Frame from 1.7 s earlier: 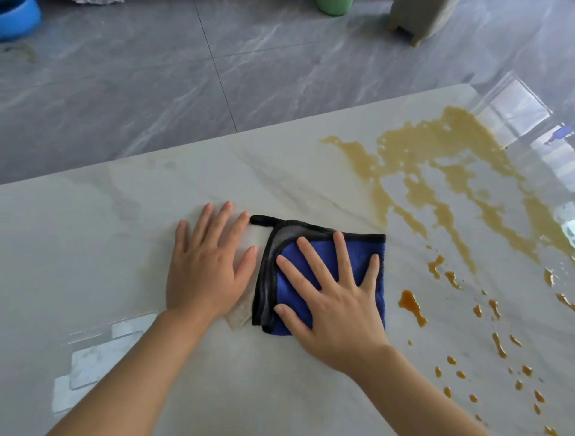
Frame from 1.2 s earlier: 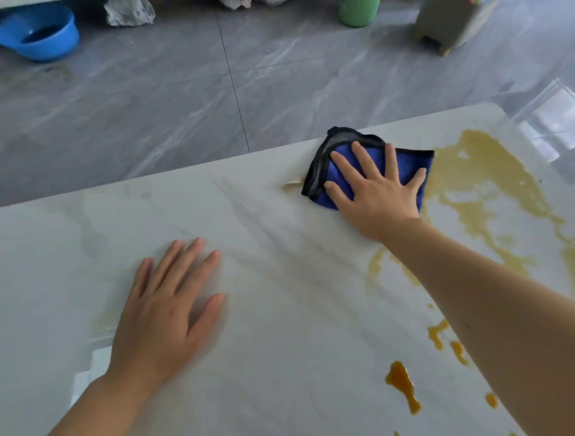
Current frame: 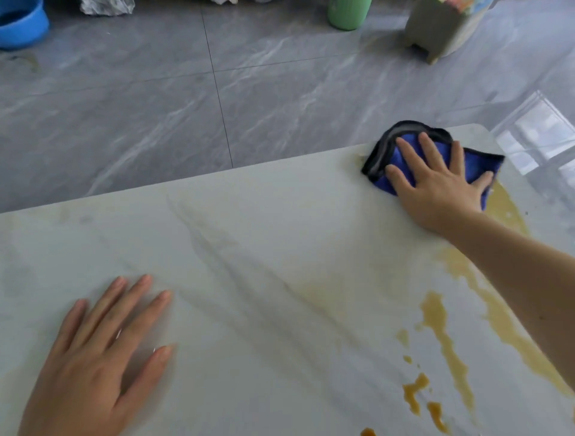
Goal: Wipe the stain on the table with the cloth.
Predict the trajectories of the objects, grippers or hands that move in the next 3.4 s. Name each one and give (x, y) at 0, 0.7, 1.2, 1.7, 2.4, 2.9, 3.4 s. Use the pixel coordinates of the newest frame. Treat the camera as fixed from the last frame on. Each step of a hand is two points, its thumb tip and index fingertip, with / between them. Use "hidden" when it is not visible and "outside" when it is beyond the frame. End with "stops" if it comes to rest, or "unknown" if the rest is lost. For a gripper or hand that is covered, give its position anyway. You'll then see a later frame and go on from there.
blue cloth with black trim: (431, 165) (504, 189) (492, 191) (372, 252) (370, 266) (293, 382) outside
left hand: (170, 340)/(167, 294) (167, 343)/(174, 291) (195, 363)/(202, 309) (158, 345)/(153, 294) (163, 343)/(165, 290) (163, 344)/(164, 289) (163, 351)/(165, 287)
right hand: (388, 168)/(398, 138) (458, 186)/(469, 160) (449, 196)/(456, 165) (332, 269)/(325, 221) (330, 289)/(326, 239) (248, 427)/(242, 356) outside

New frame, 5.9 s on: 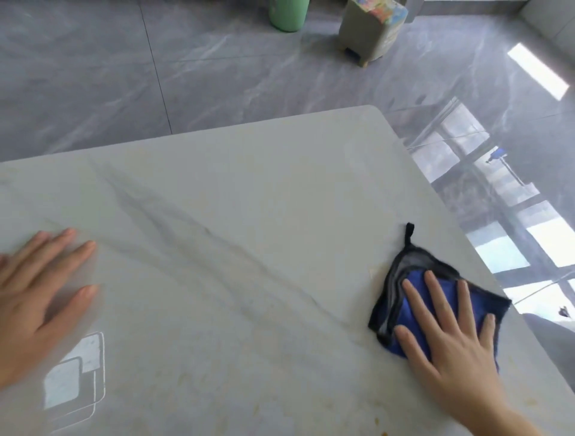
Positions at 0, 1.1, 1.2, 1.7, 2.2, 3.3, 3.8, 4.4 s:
blue cloth with black trim: (438, 307) (295, 363) (273, 350) outside outside outside outside outside
left hand: (93, 280)/(94, 245) (89, 287)/(92, 240) (90, 287)/(92, 240) (86, 288)/(89, 239) (87, 290)/(89, 239) outside outside outside
right hand: (395, 331)/(403, 283) (242, 399)/(249, 335) (221, 384)/(228, 321) outside outside outside outside outside

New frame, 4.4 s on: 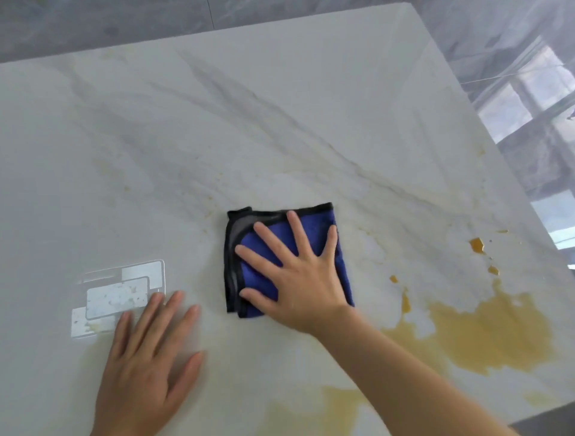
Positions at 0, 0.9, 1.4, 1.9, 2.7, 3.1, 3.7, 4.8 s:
blue cloth with black trim: (286, 261) (436, 239) (465, 172) (440, 132) (346, 251) (348, 275) (316, 307) (328, 432)
left hand: (202, 343)/(194, 307) (203, 342)/(201, 304) (213, 351)/(215, 298) (211, 342)/(216, 296) (203, 343)/(198, 301) (201, 345)/(193, 307) (199, 347)/(194, 307) (195, 345)/(194, 307)
right hand: (246, 288)/(244, 243) (392, 246)/(401, 208) (426, 178)/(437, 149) (399, 140)/(408, 113) (308, 283)/(300, 238) (306, 308)/(309, 258) (272, 335)/(278, 286) outside/(281, 398)

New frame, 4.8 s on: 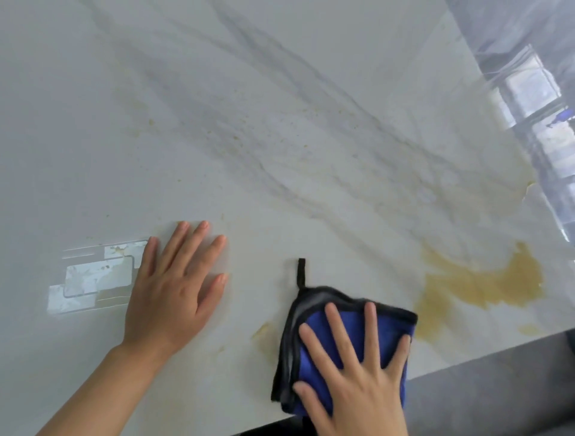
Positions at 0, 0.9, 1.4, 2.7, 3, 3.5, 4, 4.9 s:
blue cloth with black trim: (345, 352) (406, 258) (433, 256) (498, 241) (486, 210) (518, 189) (489, 279) (408, 351)
right hand: (291, 385)/(300, 326) (368, 273)/(372, 235) (393, 271)/(396, 231) (460, 243)/(469, 208) (448, 216)/(454, 182) (486, 193)/(491, 166) (446, 296)/(450, 256) (394, 380)/(366, 359)

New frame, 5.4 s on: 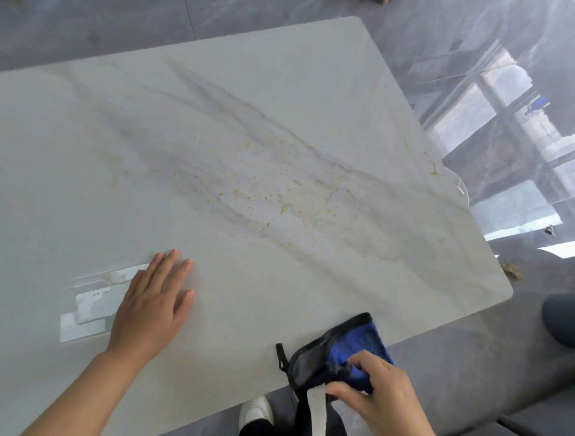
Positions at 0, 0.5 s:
blue cloth with black trim: (337, 358) outside
left hand: (193, 286)/(186, 267) (208, 323)/(211, 296)
right hand: (319, 397)/(340, 388) outside

